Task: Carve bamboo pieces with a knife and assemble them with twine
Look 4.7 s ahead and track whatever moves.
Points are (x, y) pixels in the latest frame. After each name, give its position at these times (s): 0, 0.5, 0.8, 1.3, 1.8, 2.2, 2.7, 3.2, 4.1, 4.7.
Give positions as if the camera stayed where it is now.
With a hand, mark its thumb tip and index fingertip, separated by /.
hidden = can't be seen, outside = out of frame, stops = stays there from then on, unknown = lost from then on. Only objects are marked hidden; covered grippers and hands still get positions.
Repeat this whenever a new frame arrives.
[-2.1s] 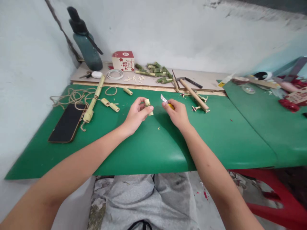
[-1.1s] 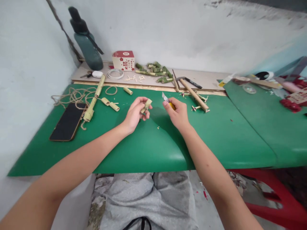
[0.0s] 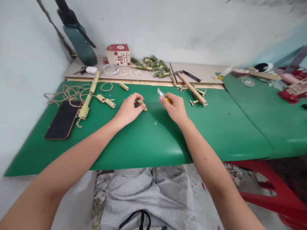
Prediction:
short bamboo segment: (143, 105) (145, 108) (146, 107) (147, 110) stops
yellow and black utility knife: (167, 99) (167, 101) (169, 101) (162, 111) (162, 109) (161, 108) (164, 108) stops
left hand: (144, 106)/(144, 102) (147, 105)/(146, 102) (147, 101)/(149, 102) (152, 105)/(150, 104) (151, 107)/(149, 105) (154, 107)/(149, 105) (155, 106)/(150, 105) stops
right hand: (159, 96)/(163, 103) (159, 98)/(161, 100) (165, 98)/(164, 104) (153, 111)/(151, 112) (151, 110)/(151, 112) (150, 110)/(150, 112) (149, 111)/(150, 112) (151, 111)/(150, 112) (153, 109)/(153, 112) (153, 109)/(153, 112)

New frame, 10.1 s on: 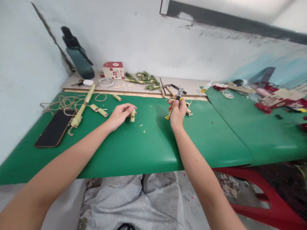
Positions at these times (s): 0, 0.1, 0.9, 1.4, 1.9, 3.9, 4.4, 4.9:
short bamboo segment: (133, 115) (133, 115) (131, 109) (121, 108) (119, 106) hidden hidden (123, 108)
yellow and black utility knife: (175, 103) (172, 104) (168, 103) (167, 111) stops
left hand: (137, 107)/(136, 110) (137, 107)/(136, 110) (131, 103)/(131, 103) (125, 98)/(125, 102) (122, 95)/(122, 101) (124, 96)/(126, 101) (123, 96)/(124, 101) (125, 99)/(125, 102)
right hand: (176, 98)/(174, 98) (172, 98)/(169, 100) (164, 102)/(165, 98) (164, 108)/(167, 98) (145, 103)/(152, 95) outside/(58, 229) (126, 142)/(125, 130) outside

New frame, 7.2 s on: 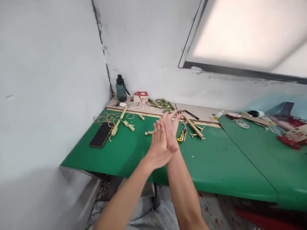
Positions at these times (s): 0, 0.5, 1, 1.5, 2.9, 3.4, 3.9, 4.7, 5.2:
yellow and black utility knife: (183, 135) (183, 135) (183, 135) (183, 135) (183, 135) (183, 135) (183, 135) (181, 132) (176, 129)
left hand: (175, 138)/(163, 118) (176, 143)/(165, 121) (176, 148)/(164, 122) (175, 193)/(159, 131) unknown

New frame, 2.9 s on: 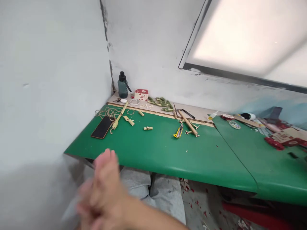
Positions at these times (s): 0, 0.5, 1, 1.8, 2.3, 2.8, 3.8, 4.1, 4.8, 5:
short bamboo segment: (148, 128) (148, 128) (148, 128) (148, 128) (150, 128) (154, 125) (152, 124) (152, 127) stops
yellow and black utility knife: (178, 132) (178, 132) (178, 132) (177, 128) (172, 125) (172, 126) (170, 126) (170, 125) (163, 130) (162, 130)

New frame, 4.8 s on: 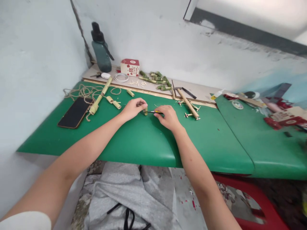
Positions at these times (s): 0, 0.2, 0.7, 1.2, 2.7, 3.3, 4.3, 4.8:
left hand: (147, 105)/(146, 106) (148, 106)/(149, 105) (151, 110)/(149, 109) (152, 112)/(149, 111) stops

